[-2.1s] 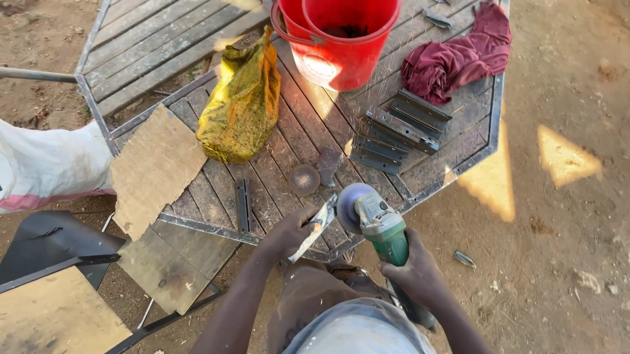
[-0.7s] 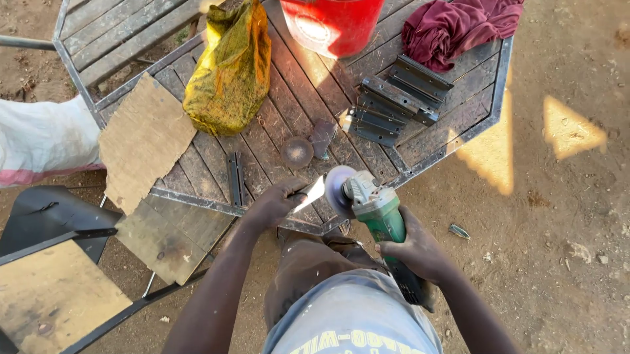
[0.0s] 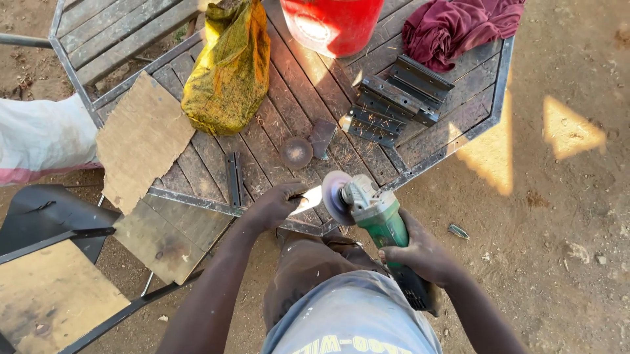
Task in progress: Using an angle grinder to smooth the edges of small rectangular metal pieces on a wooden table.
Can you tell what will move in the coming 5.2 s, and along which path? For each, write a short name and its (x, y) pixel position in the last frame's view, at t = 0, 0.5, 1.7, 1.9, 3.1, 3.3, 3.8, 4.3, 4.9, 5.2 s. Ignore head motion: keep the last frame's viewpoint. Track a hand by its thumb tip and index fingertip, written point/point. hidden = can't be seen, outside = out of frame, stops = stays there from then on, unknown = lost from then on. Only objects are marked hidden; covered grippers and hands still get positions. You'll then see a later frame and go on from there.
green angle grinder: (386, 229) (388, 224) (390, 203) (379, 206) (381, 196) (384, 198) (377, 209) (381, 217) (400, 224) (409, 222)
metal angle bracket: (305, 200) (306, 192) (279, 155) (283, 157) (281, 158) (276, 159) (278, 159) (279, 165) (224, 210) (232, 176)
left hand: (301, 200)/(307, 186) (300, 197)/(302, 184) (281, 139)/(274, 135) (289, 144)/(284, 139) (267, 132)/(273, 139) (259, 136)/(265, 142) (270, 141)/(267, 150) (264, 146)/(269, 143) (216, 195)/(214, 200) (231, 160)/(237, 170)
right hand: (379, 255)/(387, 217) (374, 250)/(387, 214) (375, 226)/(394, 195) (367, 230)/(384, 197) (366, 222)/(386, 189) (371, 226)/(388, 189) (374, 236)/(382, 197) (375, 243)/(382, 207) (391, 246)/(404, 221) (397, 242)/(411, 219)

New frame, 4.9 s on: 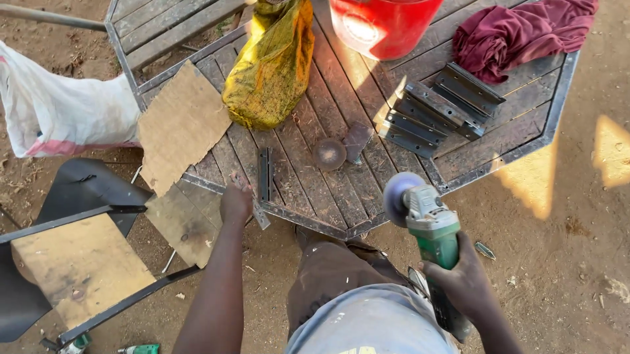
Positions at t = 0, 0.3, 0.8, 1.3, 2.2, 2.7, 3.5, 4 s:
green angle grinder: (436, 245) (445, 243) (491, 281) (498, 287) (435, 201) (438, 198) (434, 206) (442, 213)
metal angle bracket: (252, 204) (264, 172) stops
metal angle bracket: (408, 145) (408, 145) (408, 145) (411, 161) (359, 183) (362, 179) (359, 183) (364, 180)
left hand: (247, 189)/(245, 194) (266, 157)/(270, 166) (392, 154)/(392, 154) (399, 156)/(399, 154) (344, 163)/(349, 182) (346, 157)/(353, 174) (350, 164)/(349, 186) (339, 189)/(349, 182)
right hand: (424, 266)/(440, 242) (430, 263)/(447, 240) (471, 288)/(491, 276) (477, 291)/(494, 284) (423, 219)/(438, 199) (424, 217)/(440, 197) (425, 227)/(436, 193) (434, 236)/(450, 204)

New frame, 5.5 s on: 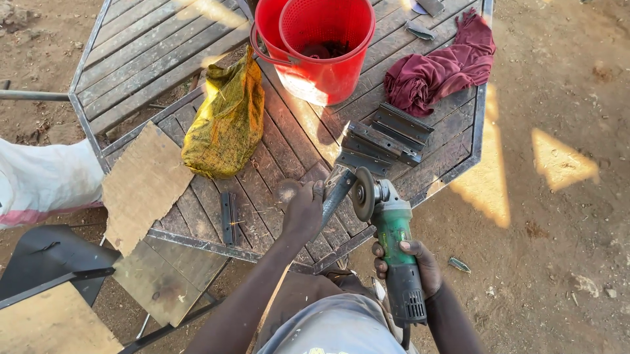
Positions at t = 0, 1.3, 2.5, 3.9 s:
green angle grinder: (396, 239) (387, 229) (397, 246) (378, 240)
metal angle bracket: (333, 195) (322, 201) (305, 187) (303, 227)
left hand: (319, 182)/(324, 202) (310, 181)/(316, 199) (293, 188)/(294, 193) (297, 205)/(299, 220)
right hand: (402, 246)/(380, 241) (381, 242)/(379, 223) (393, 260)/(390, 241) (369, 258)/(381, 229)

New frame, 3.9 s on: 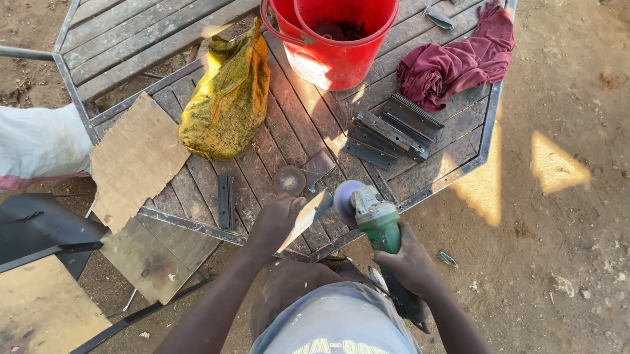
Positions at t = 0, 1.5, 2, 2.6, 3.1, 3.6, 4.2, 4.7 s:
green angle grinder: (384, 239) (392, 231) (401, 232) (400, 240) (397, 244) (398, 242) (397, 235) (401, 237)
metal angle bracket: (306, 219) (303, 239) (298, 207) (298, 180) (323, 170) (296, 167) (302, 185) (265, 155)
left hand: (303, 197)/(302, 212) (303, 218)/(307, 226) (298, 200)/(294, 195) (302, 171)/(296, 163) (312, 158)/(309, 154) (281, 154)/(287, 160) (291, 174)/(286, 166) (220, 139)/(239, 147)
right hand: (374, 256)/(387, 227) (383, 259)/(393, 228) (385, 254)/(402, 226) (392, 260)/(401, 230) (393, 267)/(392, 225) (390, 265)/(400, 234) (385, 255)/(407, 229) (389, 256)/(405, 238)

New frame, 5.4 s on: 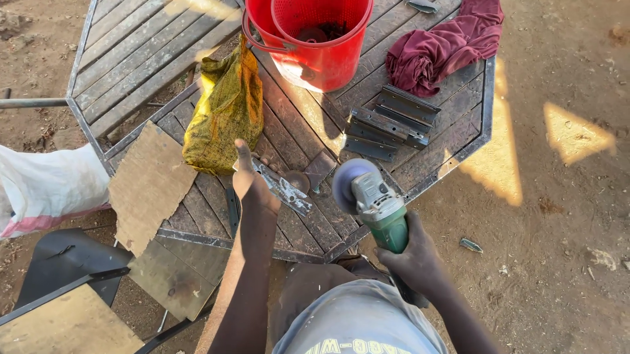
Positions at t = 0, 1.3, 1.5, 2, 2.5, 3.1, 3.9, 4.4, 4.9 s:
green angle grinder: (388, 227) (383, 233) (372, 234) (318, 240) (288, 224) (285, 218) (297, 224) (313, 214) (311, 207)
metal angle bracket: (280, 187) (256, 185) (254, 180) (228, 172) (215, 154) (221, 159) (223, 154) (219, 127) (253, 117)
left hand: (239, 142)/(240, 165) (189, 161)/(235, 149) (206, 145)/(231, 139) (185, 131)/(203, 135) (190, 111)/(198, 119) (191, 119)/(202, 123) (189, 115)/(200, 119) (183, 92)/(191, 106) (222, 85)/(221, 98)
right hand: (377, 251)/(392, 220) (375, 258)/(387, 224) (362, 259)/(372, 224) (303, 264)/(324, 232) (271, 246)/(299, 216) (273, 242)/(297, 214) (282, 247)/(308, 207) (296, 226)/(311, 207) (309, 213)/(299, 207)

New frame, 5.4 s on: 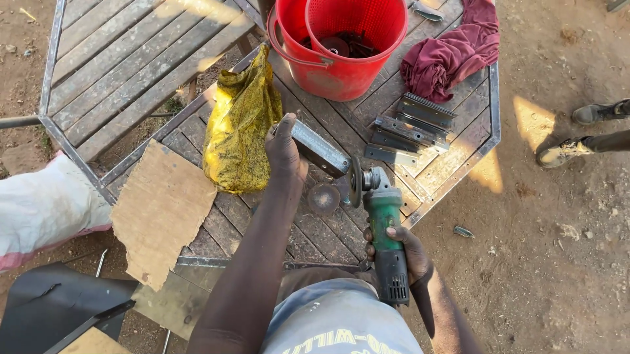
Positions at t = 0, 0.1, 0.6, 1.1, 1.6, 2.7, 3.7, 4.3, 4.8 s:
green angle grinder: (385, 226) (384, 225) (386, 230) (385, 235) (400, 235) (392, 237) (390, 244) (396, 248) (403, 254)
metal angle bracket: (317, 148) (315, 149) (313, 154) (313, 150) (288, 164) (341, 200) (336, 203) (232, 240) (254, 228)
left hand: (292, 118)/(281, 130) (290, 120)/(278, 131) (293, 118)/(284, 132) (284, 122)/(282, 132) (283, 165)/(276, 165) (327, 190)/(345, 203) (322, 191)/(333, 200) (240, 252)/(235, 254) (267, 242)/(261, 247)
right hand: (388, 232)/(371, 229) (386, 231)/(369, 228) (387, 237)/(371, 233) (386, 244)/(371, 236) (395, 239)/(389, 231) (394, 240)/(378, 242) (387, 251)/(384, 240) (390, 254)/(391, 243) (397, 259)/(398, 251)

